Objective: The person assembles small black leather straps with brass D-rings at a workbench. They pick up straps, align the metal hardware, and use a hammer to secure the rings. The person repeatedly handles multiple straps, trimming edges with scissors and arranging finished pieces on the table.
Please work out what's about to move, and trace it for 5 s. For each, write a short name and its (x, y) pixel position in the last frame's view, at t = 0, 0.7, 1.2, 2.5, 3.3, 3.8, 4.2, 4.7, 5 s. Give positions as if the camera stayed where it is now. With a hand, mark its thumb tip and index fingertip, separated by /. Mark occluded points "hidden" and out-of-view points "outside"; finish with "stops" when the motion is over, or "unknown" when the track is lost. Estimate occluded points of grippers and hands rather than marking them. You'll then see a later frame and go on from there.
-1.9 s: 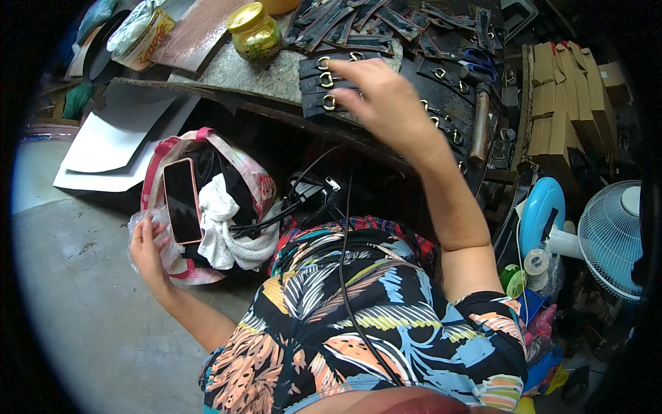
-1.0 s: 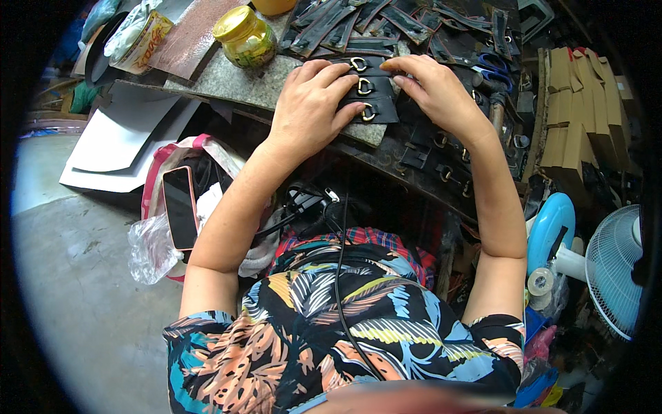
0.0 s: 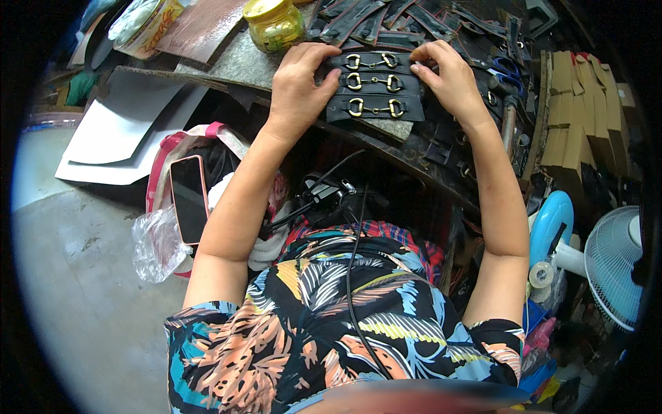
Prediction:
pink smartphone: (189, 200) (189, 200) (189, 200) (189, 200) (186, 182) (166, 230) (177, 235) (181, 237) (181, 227)
clear plastic bag: (159, 244) (159, 244) (159, 244) (159, 244) (159, 244) (176, 263) (184, 272) (189, 265) (183, 262)
left hand: (335, 69)/(337, 49) (320, 67)/(334, 47) (324, 89)/(337, 71) (287, 158)/(286, 140) (200, 179)/(167, 158) (154, 220)/(153, 191) (165, 212)/(155, 205) (163, 203)/(149, 197) (317, 143)/(327, 120)
right hand: (414, 65)/(415, 54) (431, 97)/(431, 76) (434, 119)/(440, 109) (418, 118)/(419, 101) (413, 118)/(417, 102) (414, 120)/(419, 104) (414, 119)/(417, 102) (427, 115)/(431, 99) (418, 114)/(420, 97)

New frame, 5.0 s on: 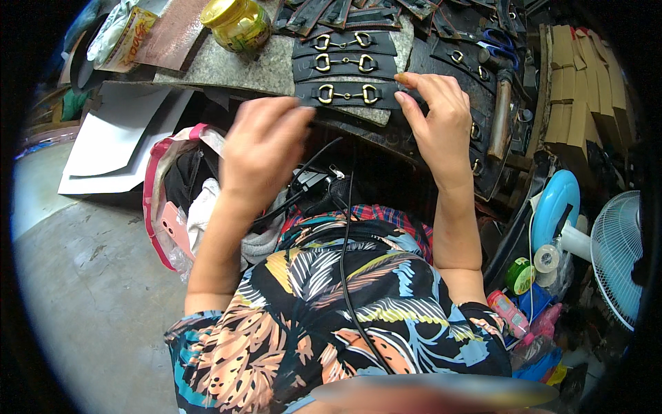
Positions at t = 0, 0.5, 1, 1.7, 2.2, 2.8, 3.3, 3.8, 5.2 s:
black leather strap with brass rings: (348, 95) (366, 93) (348, 94) (351, 92) (351, 92) (351, 92) (349, 93) (342, 74) (345, 68)
left hand: (296, 135)/(302, 112) (360, 105)/(362, 87) (309, 98)/(297, 80) (304, 58)/(305, 38) (299, 59)/(301, 43) (299, 75)/(298, 56) (319, 105)/(316, 84) (314, 84)/(309, 61) (337, 73)/(332, 55)
right hand: (401, 95)/(401, 78) (391, 94)/(393, 81) (392, 84)/(392, 68) (409, 45)/(405, 29) (401, 53)/(393, 42) (413, 86)/(409, 69) (391, 105)/(402, 85) (388, 71)/(401, 60) (419, 36)/(415, 18)

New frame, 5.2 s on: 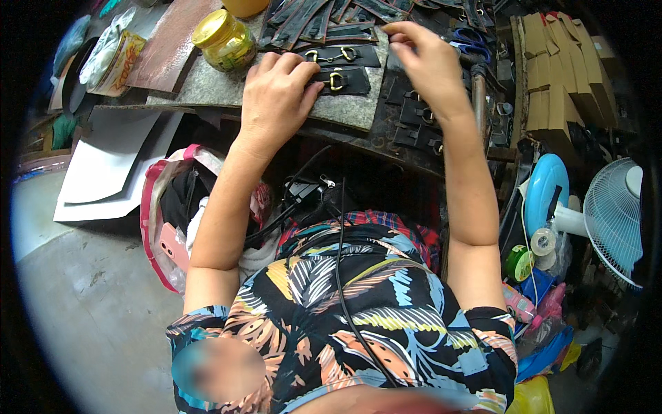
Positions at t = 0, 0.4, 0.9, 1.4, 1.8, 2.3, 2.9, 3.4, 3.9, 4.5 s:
black leather strap with brass rings: (327, 81) (324, 63) (334, 63) (346, 93) (352, 93) (351, 95) (340, 97) (341, 117) (352, 100) (354, 103)
wooden-handled hammer: (479, 95) (479, 95) (509, 94) (474, 104) (419, 102) (402, 105) (417, 104) (445, 109) (420, 100) (480, 102)
left hand: (320, 86)/(314, 69) (319, 70)/(313, 51) (325, 76)/(320, 67) (337, 105)/(341, 96) (336, 103)/(345, 94) (340, 103)/(344, 94) (323, 110)/(328, 94) (332, 108)/(344, 101) (340, 126)/(347, 105) (343, 119)/(349, 93)
right hand: (393, 44)/(388, 27) (470, 105)/(487, 85) (508, 110)/(514, 89) (466, 126)/(479, 91) (412, 117)/(426, 79) (401, 120)/(404, 90) (413, 117)/(425, 78) (435, 121)/(452, 85) (415, 111)/(424, 76) (480, 111)/(486, 78)

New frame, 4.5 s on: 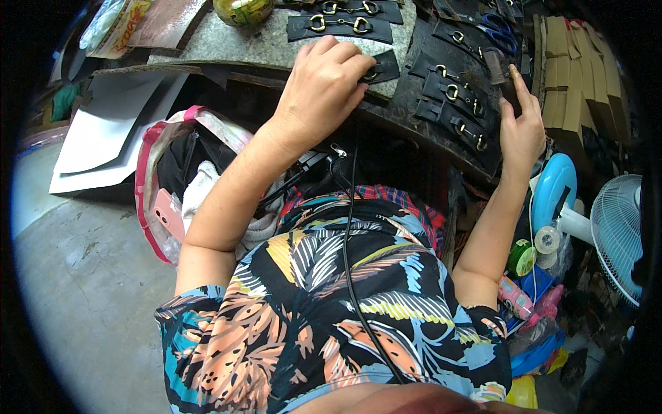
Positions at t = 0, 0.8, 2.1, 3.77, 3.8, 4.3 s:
black leather strap with brass rings: (376, 69) (376, 69) (348, 89) (359, 96) (359, 96) (358, 89)
wooden-handled hammer: (506, 89) (427, 78) (513, 98) hidden hidden (508, 106)
blue-handled scissors: (484, 27) (484, 27) (484, 27) (501, 103) (500, 107) (468, 111)
left hand: (362, 86)/(372, 59) (373, 81)/(362, 66) (355, 59)/(364, 47) (383, 57)/(396, 46) (384, 58)/(398, 47) (386, 52)/(393, 39)
right hand: (503, 98)/(513, 66) (426, 89)/(435, 60) (506, 104)/(516, 83) (505, 131)/(508, 106) (502, 135)/(504, 111) (478, 148)/(497, 125)

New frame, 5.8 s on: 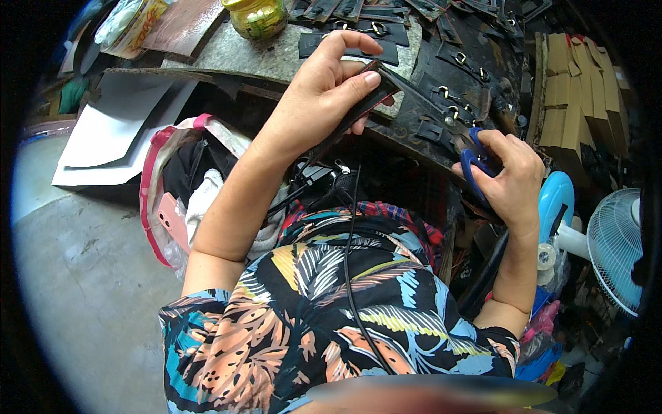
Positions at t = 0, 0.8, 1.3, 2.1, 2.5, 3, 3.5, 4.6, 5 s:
black leather strap with brass rings: (354, 112) (323, 122) (327, 123) (335, 129) (334, 130) (336, 131) (336, 134) (335, 134) (340, 129)
blue-handled scissors: (451, 125) (422, 134) (449, 145) (439, 141) (438, 145) (437, 146) (431, 150) (435, 150) (447, 146)
left hand: (380, 77)/(378, 49) (341, 96)/(338, 56) (349, 82)/(361, 79) (369, 90)/(368, 96) (365, 90)/(367, 95) (369, 93)/(367, 99) (374, 99)/(369, 102) (369, 97)/(368, 100) (372, 94)/(370, 96)
right hand: (462, 165)/(481, 140) (435, 169)/(457, 150) (443, 183)/(461, 174) (445, 182)/(473, 158) (443, 187)/(471, 161) (441, 189)/(469, 170) (435, 189)/(453, 172) (435, 190)/(462, 168) (438, 182)/(456, 173)

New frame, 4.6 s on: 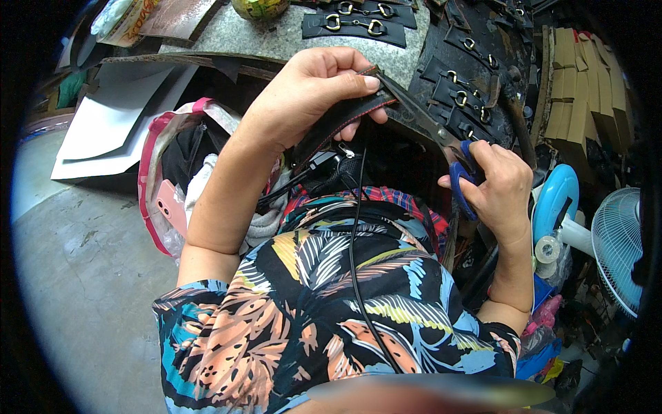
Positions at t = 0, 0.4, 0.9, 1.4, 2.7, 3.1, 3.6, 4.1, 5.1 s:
black leather strap with brass rings: (340, 116) (345, 111) (349, 96) (357, 79) (360, 74) (344, 59) (333, 50) (300, 40) (288, 33)
black leather strap with brass rings: (355, 26) (355, 26) (355, 26) (355, 26) (355, 26) (355, 26) (354, 26) (358, 25) (378, 60)
blue-handled scissors: (444, 135) (456, 132) (521, 68) (512, 35) stops
left hand: (377, 78)/(375, 81) (379, 75)/(378, 77) (372, 61)/(376, 57) (377, 51)/(372, 39) (340, 85)/(342, 58) (327, 55)/(318, 39) (325, 59)/(326, 48) (292, 50)/(292, 43) (363, 59)/(369, 44)
right hand: (443, 177)/(471, 154) (445, 168)/(464, 160) (517, 87)/(533, 98) (513, 45)/(526, 50) (394, 93)/(397, 78) (400, 52)/(405, 43) (389, 42)/(399, 29) (396, 39)/(402, 35) (415, 50)/(412, 32)

